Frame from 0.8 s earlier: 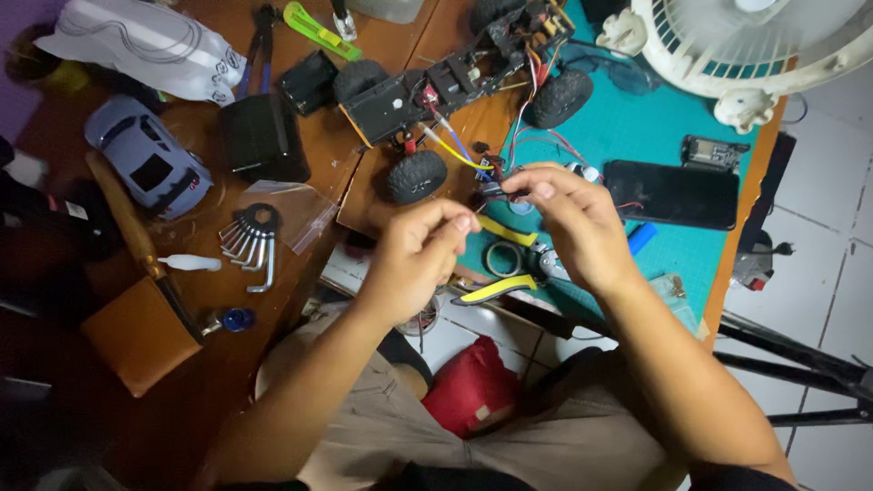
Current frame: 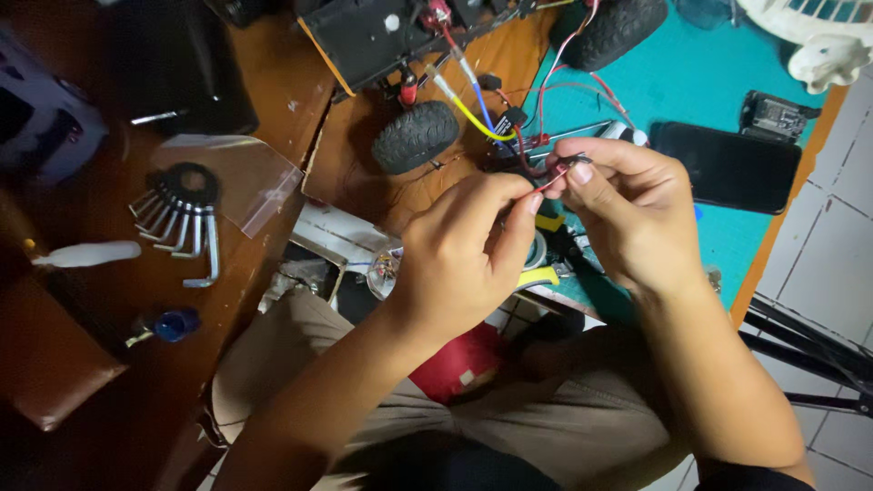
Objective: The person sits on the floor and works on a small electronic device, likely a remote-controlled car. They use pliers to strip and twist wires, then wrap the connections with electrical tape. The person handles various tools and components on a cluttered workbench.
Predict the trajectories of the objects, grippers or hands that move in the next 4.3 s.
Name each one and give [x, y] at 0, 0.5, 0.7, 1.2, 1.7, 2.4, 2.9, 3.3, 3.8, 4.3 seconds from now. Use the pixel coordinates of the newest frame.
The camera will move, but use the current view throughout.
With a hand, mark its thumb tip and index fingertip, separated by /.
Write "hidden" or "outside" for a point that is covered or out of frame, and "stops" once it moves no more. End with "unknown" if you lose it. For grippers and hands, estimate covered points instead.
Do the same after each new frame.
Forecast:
small black connector with red and black wires: [567, 165] [560, 165] [560, 166] [561, 169] [558, 174] [555, 179] [557, 176] [554, 180] stops
right hand: [579, 171]/[565, 149] [572, 174]/[563, 148] [571, 176]/[562, 152] [563, 180]/[559, 154] [559, 184]/[557, 160] [559, 188]/[563, 173] [561, 186]/[573, 177] [559, 189]/[569, 179] stops

